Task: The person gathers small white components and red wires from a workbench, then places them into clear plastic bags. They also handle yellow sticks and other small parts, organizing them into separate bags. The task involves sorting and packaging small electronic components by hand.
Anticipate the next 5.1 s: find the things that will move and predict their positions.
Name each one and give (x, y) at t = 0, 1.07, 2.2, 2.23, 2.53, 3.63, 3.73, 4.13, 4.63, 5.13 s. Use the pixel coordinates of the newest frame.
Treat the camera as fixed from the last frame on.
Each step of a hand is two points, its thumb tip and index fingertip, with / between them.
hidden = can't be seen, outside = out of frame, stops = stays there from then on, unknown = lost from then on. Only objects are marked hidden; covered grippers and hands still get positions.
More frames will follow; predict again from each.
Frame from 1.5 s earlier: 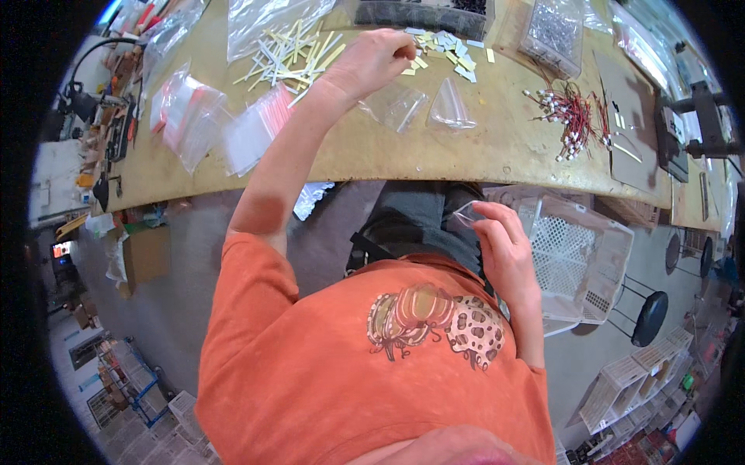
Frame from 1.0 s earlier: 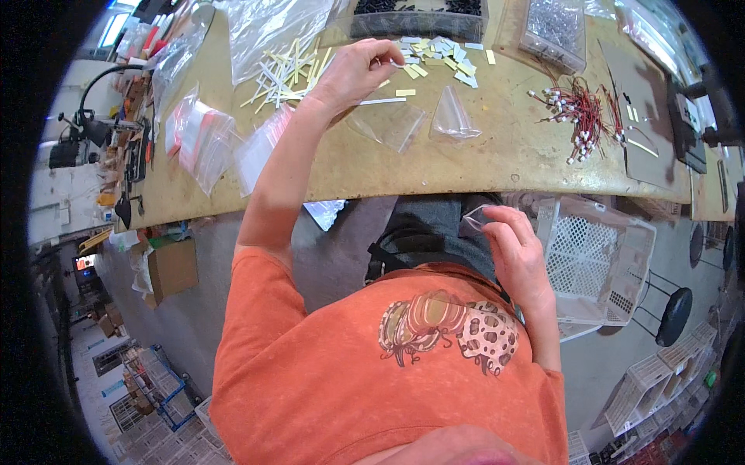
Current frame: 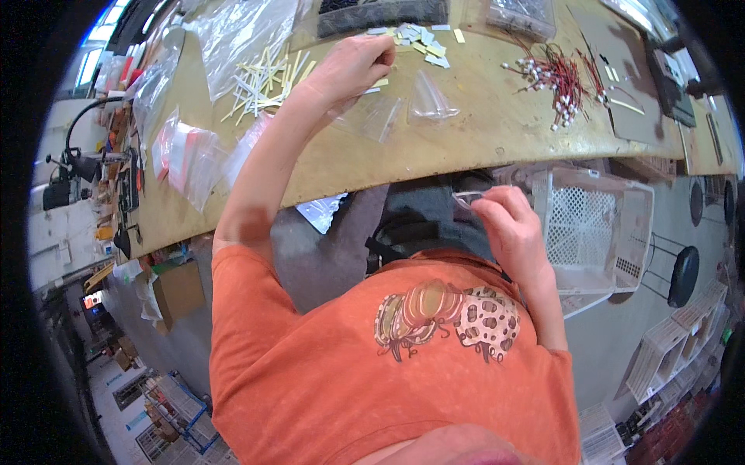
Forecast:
small clear zip bag: (468, 202) (496, 188) (518, 192) (518, 192) (520, 190) (497, 164) (495, 164) (501, 165) (509, 167) (543, 172)
red wire with white connector: hidden hidden hidden hidden (544, 111) (465, 143) (472, 153) hidden hidden hidden
left hand: (388, 64)/(389, 53) (503, 154)/(501, 143) (537, 135)/(544, 131) (538, 134)/(545, 129) (537, 103)/(549, 102) (418, 121)/(426, 105) (425, 127)/(432, 114) (477, 174)/(481, 164) (498, 170)/(498, 161) (511, 2)/(514, 2)
right hand: (486, 216)/(483, 206) (508, 210)/(511, 199) (528, 212)/(530, 204) (528, 212)/(531, 204) (528, 207)/(532, 201) (513, 179)/(510, 170) (509, 182)/(505, 173) (493, 194)/(493, 184) (512, 198)/(510, 187) (554, 186)/(556, 180)

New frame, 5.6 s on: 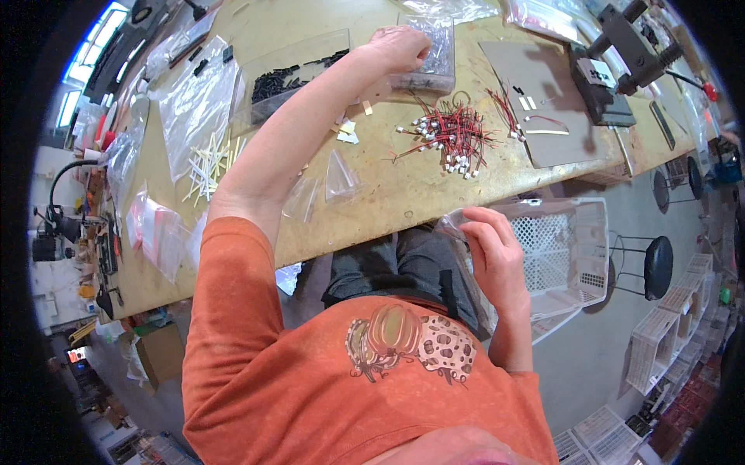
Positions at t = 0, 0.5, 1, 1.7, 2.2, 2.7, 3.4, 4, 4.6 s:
small clear zip bag: (454, 223) (451, 224) (440, 220) (394, 211) (389, 223) (402, 223) (399, 226) (367, 238) (368, 248)
tiny black component: hidden hidden hidden hidden hidden hidden (318, 62) (367, 224) hidden
left hand: (416, 59)/(416, 56) (415, 62)/(421, 54) (397, 61)/(398, 52) (385, 208)/(390, 197) (290, 73)/(291, 69) (339, 72)/(338, 64) (318, 65)/(316, 65) (361, 227)/(364, 215) (356, 237)/(360, 228)
right hand: (469, 234)/(468, 227) (467, 231)/(466, 226) (459, 224)/(457, 219) (412, 226)/(408, 220) (412, 228)/(404, 223) (420, 227)/(414, 221) (422, 230)/(416, 224) (385, 239)/(379, 231) (387, 240)/(375, 231)

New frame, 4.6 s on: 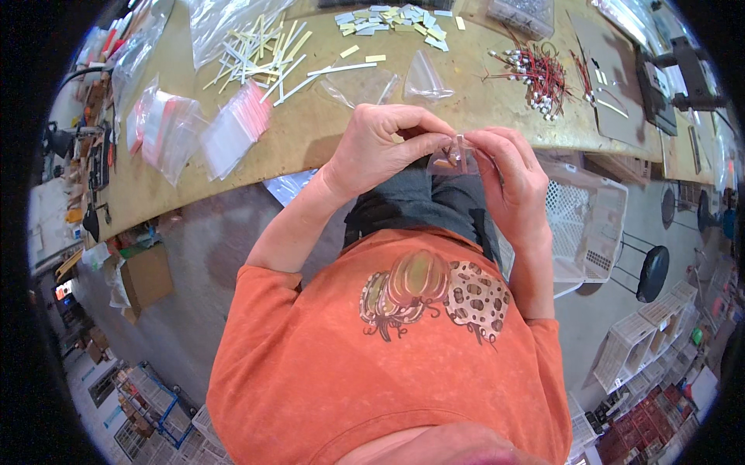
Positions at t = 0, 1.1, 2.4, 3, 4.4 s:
small clear zip bag: (454, 157) (448, 162) (465, 182) hidden hidden
small clear zip bag: (362, 88) (362, 88) (362, 88) (368, 88) (413, 168)
left hand: (441, 142)/(446, 134) (448, 150)/(449, 144) (441, 170)/(438, 167) (364, 101)/(358, 97) (402, 178)/(404, 174)
right hand: (476, 153)/(472, 139) (454, 159)/(456, 151) (488, 168)/(482, 164) (566, 200)/(565, 194) (434, 153)/(427, 176)

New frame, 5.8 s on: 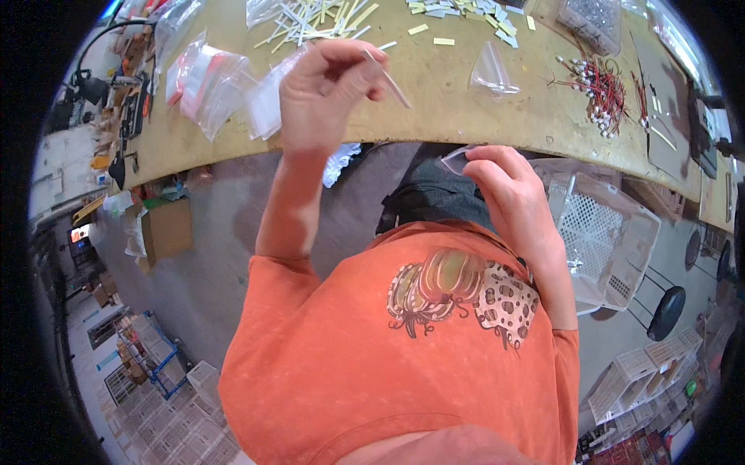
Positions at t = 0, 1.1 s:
small clear zip bag: (459, 162) (476, 169)
left hand: (378, 70)/(374, 61) (430, 59)/(426, 53)
right hand: (481, 181)/(475, 170) (490, 188)/(489, 180)

